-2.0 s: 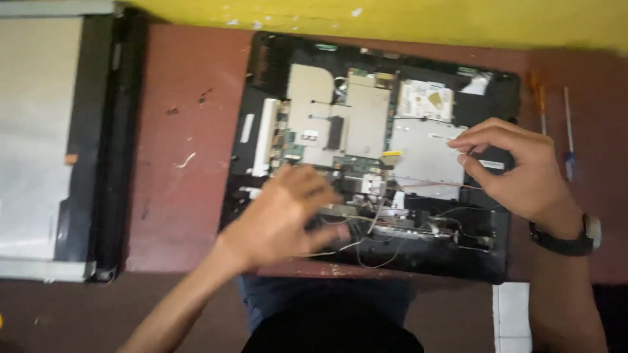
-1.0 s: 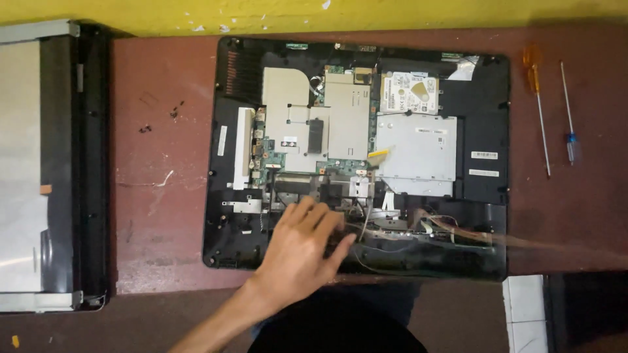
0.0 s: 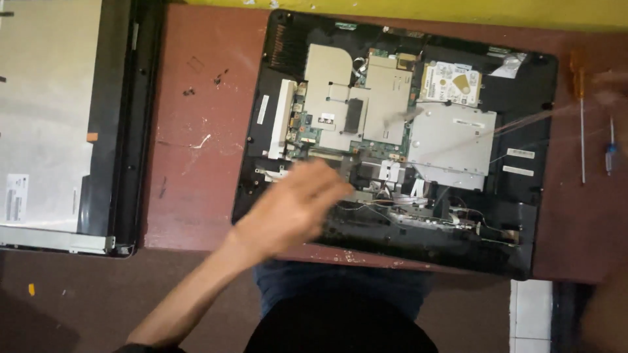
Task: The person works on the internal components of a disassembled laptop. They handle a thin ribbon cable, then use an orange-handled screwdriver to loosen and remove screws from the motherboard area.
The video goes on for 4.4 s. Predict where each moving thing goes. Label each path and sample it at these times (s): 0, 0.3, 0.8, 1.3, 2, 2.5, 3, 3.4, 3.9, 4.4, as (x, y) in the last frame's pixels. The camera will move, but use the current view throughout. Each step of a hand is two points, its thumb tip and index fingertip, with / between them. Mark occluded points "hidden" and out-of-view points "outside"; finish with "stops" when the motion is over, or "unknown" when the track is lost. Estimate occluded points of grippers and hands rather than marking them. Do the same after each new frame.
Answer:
thin multicolored wire cable with white connectors: hidden (437, 150) (429, 152) (428, 155) (440, 171) (442, 179) (358, 213) (393, 199) (439, 205) (376, 264)
left hand: (330, 189)/(338, 184) (353, 208)/(357, 202) (349, 200)/(359, 188) (350, 203)/(352, 208) (365, 218)/(367, 205) (393, 239)/(395, 225) (265, 198)/(271, 199) (232, 215)/(235, 214) (296, 256)/(338, 248) (372, 263)/(376, 261)

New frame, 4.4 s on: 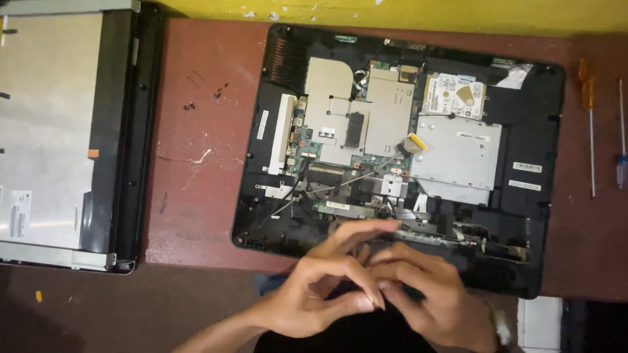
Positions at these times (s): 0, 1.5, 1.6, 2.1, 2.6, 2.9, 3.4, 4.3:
thin multicolored wire cable with white connectors: (379, 294) (362, 258) (365, 259) (379, 263) (390, 267) (397, 256) (401, 252) (394, 250)
left hand: (375, 298)/(379, 296) (359, 237)/(357, 220) (365, 239)/(361, 223) (388, 233)/(389, 224) (401, 250)/(397, 231) (397, 235)/(389, 223) (376, 238)/(385, 213) (410, 210)/(406, 202)
right hand: (381, 282)/(373, 284) (398, 276)/(387, 259) (394, 283)/(386, 263) (391, 285)/(386, 248) (405, 262)/(402, 270) (420, 255)/(407, 255) (441, 249)/(429, 237) (408, 255)/(405, 254)

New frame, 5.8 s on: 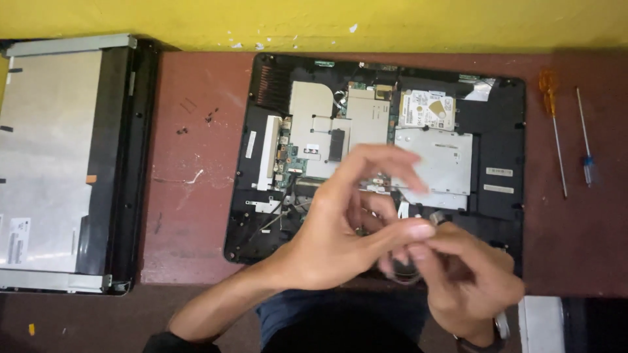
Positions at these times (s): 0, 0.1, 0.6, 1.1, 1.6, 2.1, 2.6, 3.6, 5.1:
thin multicolored wire cable with white connectors: (405, 267) (424, 238) (410, 226) (398, 232) (412, 214) (411, 224) (414, 222) (418, 237) (412, 261)
left hand: (425, 237)/(413, 174) (421, 256)/(401, 170) (393, 257)/(405, 236) (367, 227)/(391, 210) (396, 219)/(398, 202) (396, 221)/(405, 211) (387, 223)/(382, 213) (384, 251)/(381, 227) (380, 258)/(367, 239)
right hand: (414, 240)/(418, 238) (435, 234)/(438, 234) (414, 222)/(413, 213) (410, 226)/(404, 213) (432, 200)/(422, 196) (423, 220)/(414, 209) (434, 227)/(420, 206) (443, 208)/(433, 205) (453, 259)/(442, 264)

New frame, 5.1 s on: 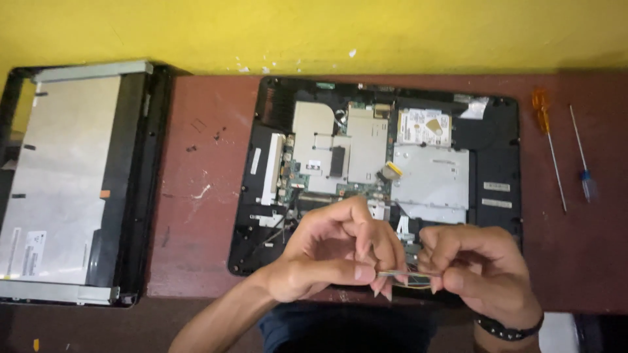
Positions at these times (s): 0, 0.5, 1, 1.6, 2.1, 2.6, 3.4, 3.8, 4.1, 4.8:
thin multicolored wire cable with white connectors: (407, 277) (420, 279) (417, 264) (409, 243) (423, 264) (420, 253) (393, 230) (439, 241) (426, 217) (478, 200)
left hand: (375, 274)/(363, 256) (406, 291)/(410, 304) (409, 294)/(425, 271) (385, 252)/(398, 229) (395, 291)/(409, 282) (388, 287)/(400, 281) (394, 233)/(400, 225) (415, 251)/(429, 239) (396, 227)/(414, 226) (452, 209)/(463, 222)
right hand: (446, 276)/(438, 281) (433, 274)/(434, 288) (446, 256)/(433, 275) (433, 232)/(425, 238) (456, 246)/(437, 242) (470, 230)/(455, 238) (413, 306)/(407, 272) (468, 236)/(476, 232) (474, 218)/(459, 193) (486, 183)/(493, 171)

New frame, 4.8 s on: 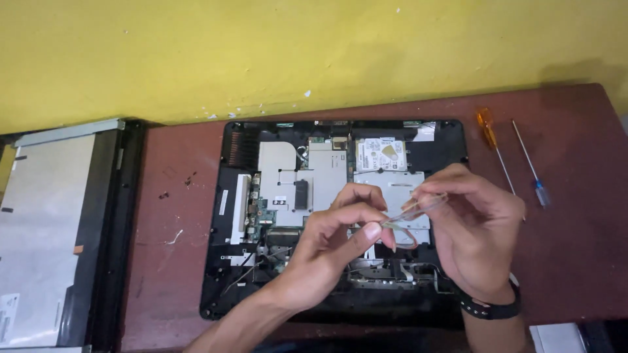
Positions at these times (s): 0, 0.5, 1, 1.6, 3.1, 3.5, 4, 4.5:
thin multicolored wire cable with white connectors: (408, 219) (387, 213) (374, 205) (388, 217) (383, 210) (389, 204) (367, 206) (157, 150)
left hand: (381, 230)/(393, 241) (363, 214)/(380, 220) (350, 209)/(366, 208) (355, 224)/(375, 224) (357, 205)/(361, 195) (375, 214)/(371, 183) (354, 209)/(355, 174) (162, 148)/(164, 137)
right hand: (418, 202)/(422, 191) (405, 214)/(400, 200) (376, 233)/(380, 203) (405, 226)/(418, 210) (389, 224)/(401, 189) (400, 213)/(411, 199) (379, 213)/(390, 192) (381, 218)/(382, 193)

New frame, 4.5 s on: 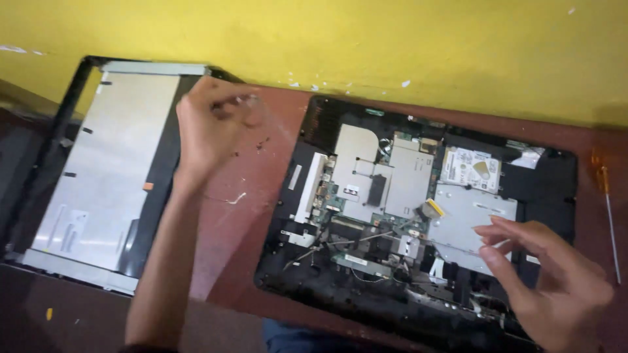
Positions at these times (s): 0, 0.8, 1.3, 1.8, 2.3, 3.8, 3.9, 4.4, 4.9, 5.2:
orange-handled screwdriver: (606, 198) (606, 198) (614, 196) outside outside (618, 226) (540, 215) (486, 189) (400, 191) (385, 206)
left hand: (253, 109)/(260, 98) (431, 243)/(444, 183) (438, 189)/(441, 182) (442, 179)/(444, 175) (432, 176)/(456, 181) (356, 245)/(363, 222) (327, 237)/(327, 223) (342, 223)/(311, 223) (328, 221)/(317, 218) (322, 216)/(315, 222)
right hand: (484, 245)/(493, 218) (592, 220)/(626, 205) (612, 229)/(617, 216) outside outside (586, 240)/(538, 246) (565, 233)/(539, 233) (457, 212)/(496, 208) (397, 219)/(418, 210) (388, 220)/(398, 210)

